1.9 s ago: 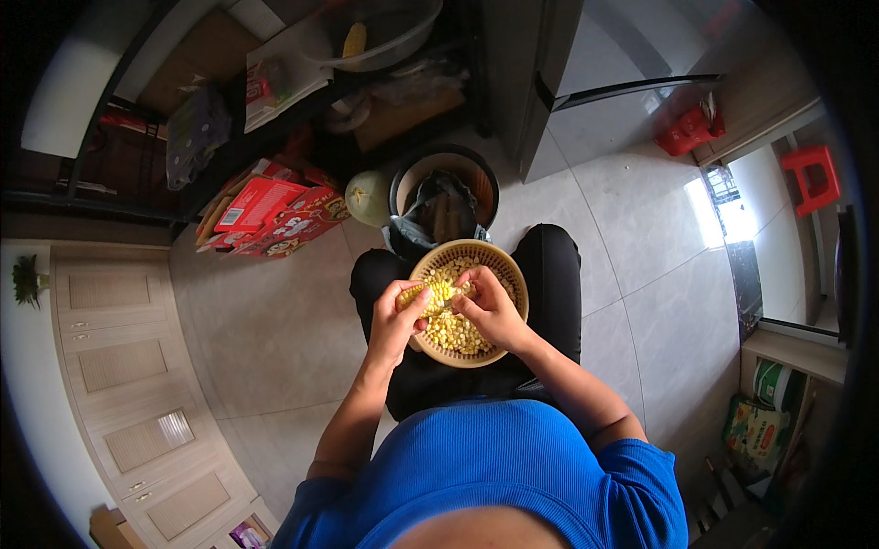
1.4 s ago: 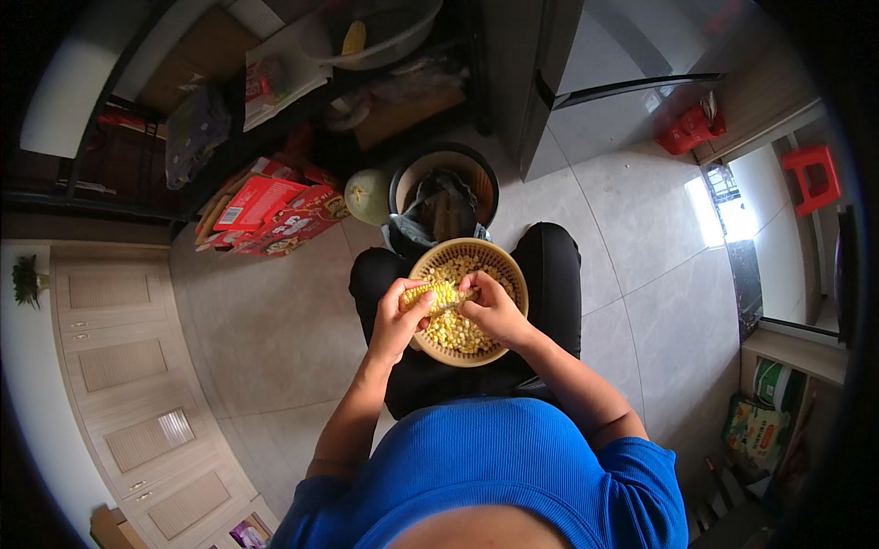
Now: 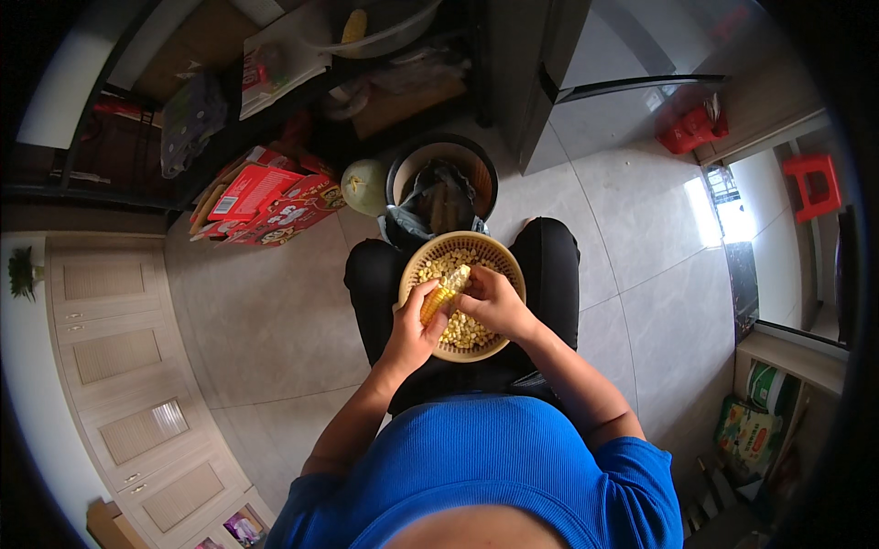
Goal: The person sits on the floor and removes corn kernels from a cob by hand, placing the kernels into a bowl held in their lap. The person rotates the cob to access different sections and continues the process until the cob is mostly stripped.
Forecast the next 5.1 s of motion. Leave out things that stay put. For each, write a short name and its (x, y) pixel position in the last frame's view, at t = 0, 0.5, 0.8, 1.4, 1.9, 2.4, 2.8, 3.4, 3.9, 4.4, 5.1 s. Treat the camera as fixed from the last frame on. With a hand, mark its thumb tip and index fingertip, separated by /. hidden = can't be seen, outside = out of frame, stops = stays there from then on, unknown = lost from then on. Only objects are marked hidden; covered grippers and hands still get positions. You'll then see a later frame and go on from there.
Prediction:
partly shelled yellow corn cob: (444, 291) (445, 291) (445, 287) (444, 289) (446, 290) (447, 287) (448, 288) (449, 287) (448, 292) (432, 282) (419, 288)
left hand: (444, 308)/(437, 281) (445, 306)/(438, 282) (441, 302)/(434, 279) (444, 307)/(436, 279) (446, 307)/(439, 277) (447, 306)/(440, 275) (450, 308)/(441, 276) (451, 307)/(441, 275) (450, 312)/(443, 277) (430, 299)/(424, 272) (420, 302)/(414, 282)
right hand: (453, 297)/(458, 286) (453, 297)/(458, 285) (462, 299)/(454, 278) (459, 296)/(454, 284) (452, 295)/(453, 284) (453, 294)/(451, 280) (456, 295)/(450, 280) (454, 302)/(452, 274) (454, 303)/(454, 283) (470, 293)/(465, 282) (480, 298)/(475, 286)

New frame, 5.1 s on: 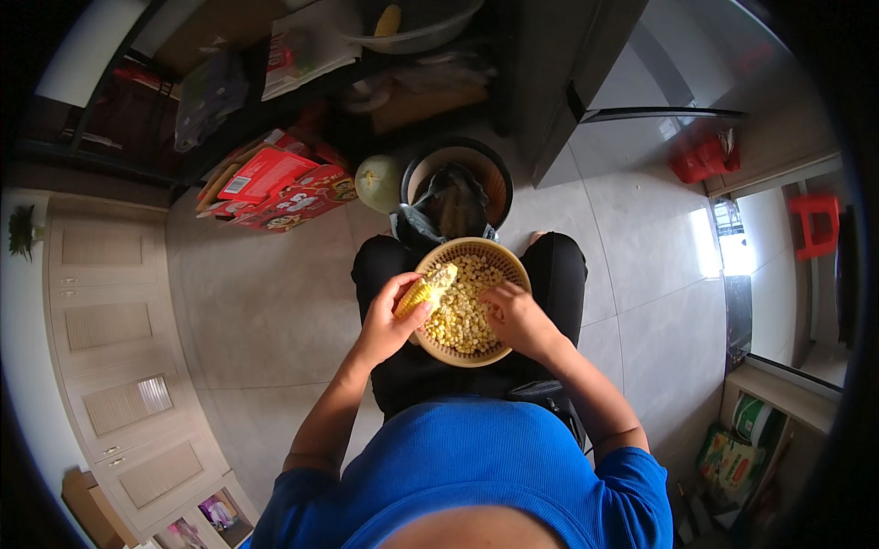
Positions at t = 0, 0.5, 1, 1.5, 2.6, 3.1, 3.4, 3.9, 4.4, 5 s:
partly shelled yellow corn cob: (429, 290) (448, 298) (454, 301) (456, 304) (445, 304) (449, 301) (442, 296) (438, 280) (452, 288) (452, 282)
left hand: (428, 304)/(424, 284) (459, 305)/(453, 283) (467, 309)/(456, 284) (470, 315)/(459, 290) (457, 319)/(441, 286) (458, 314)/(444, 283) (456, 310)/(440, 278) (440, 297)/(423, 267) (459, 307)/(443, 273) (453, 301)/(439, 274)
right hand: (487, 305)/(483, 293) (463, 282)/(462, 278) (470, 282)/(471, 280) (487, 269)/(480, 276) (458, 290)/(455, 281) (461, 280)/(460, 278) (470, 286)/(461, 272) (484, 278)/(476, 266) (457, 282)/(470, 250) (461, 281)/(464, 265)

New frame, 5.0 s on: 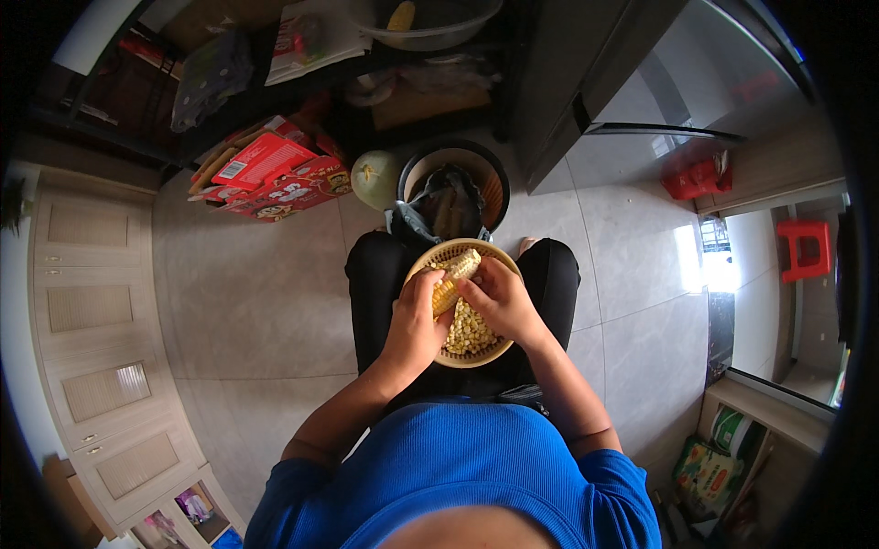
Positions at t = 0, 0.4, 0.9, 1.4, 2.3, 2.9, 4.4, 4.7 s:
partly shelled yellow corn cob: (452, 281) (450, 285) (427, 289) (437, 274) (442, 266) (443, 261) (442, 251) (442, 248)
left hand: (452, 301)/(441, 272) (453, 304)/(442, 269) (419, 263)/(424, 249) (435, 253)/(434, 239) (442, 240)/(440, 231) (444, 241)/(438, 229) (428, 233)/(432, 220) (426, 228)/(432, 215)
right hand: (462, 281)/(463, 265) (464, 285)/(476, 253) (469, 284)/(460, 295) (451, 297)/(453, 262) (454, 284)/(457, 257) (457, 288)/(464, 262) (464, 256)/(467, 247) (467, 255)/(468, 249)

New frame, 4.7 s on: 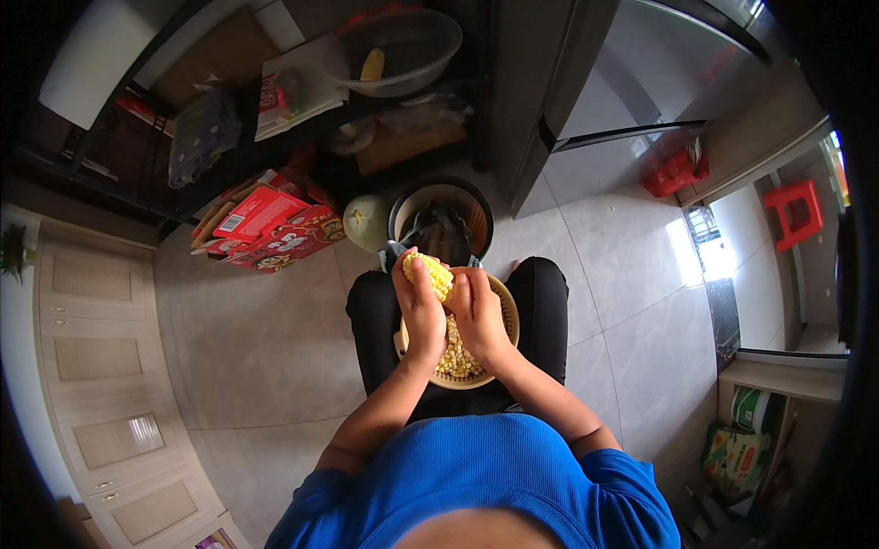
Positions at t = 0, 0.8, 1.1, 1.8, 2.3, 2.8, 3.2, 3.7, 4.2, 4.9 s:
partly shelled yellow corn cob: (431, 277) (435, 276) (433, 275) (431, 299) (430, 295) (431, 295) (431, 305) (439, 280) (444, 282) (448, 279)
left hand: (414, 260)/(420, 249) (414, 261)/(419, 247) (410, 254)/(420, 242) (407, 266)/(423, 258) (421, 273)/(424, 262) (419, 275)/(425, 265) (403, 268)/(421, 263) (417, 268)/(430, 257) (419, 265)/(438, 256) (429, 274)/(439, 266)
right hand: (455, 281)/(456, 276) (455, 280)/(458, 277) (450, 296)/(458, 271) (467, 302)/(468, 293) (449, 313)/(453, 306) (451, 317)/(455, 303) (468, 320)/(468, 313) (445, 292)/(452, 275) (450, 302)/(462, 271) (465, 286)/(466, 279)

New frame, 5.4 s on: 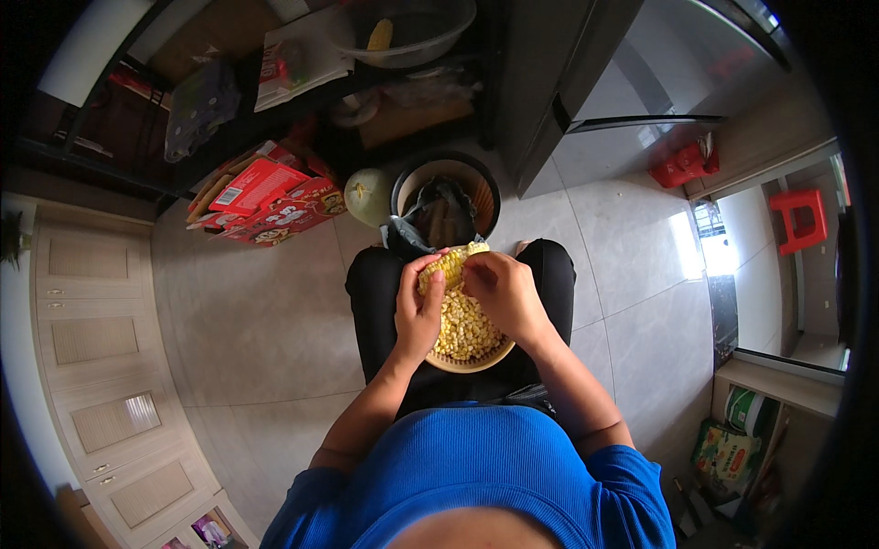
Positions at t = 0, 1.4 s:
partly shelled yellow corn cob: (450, 268) (449, 286)
left hand: (436, 271)/(439, 257) (442, 290)/(446, 277)
right hand: (471, 274)/(472, 264) (465, 300)/(468, 291)

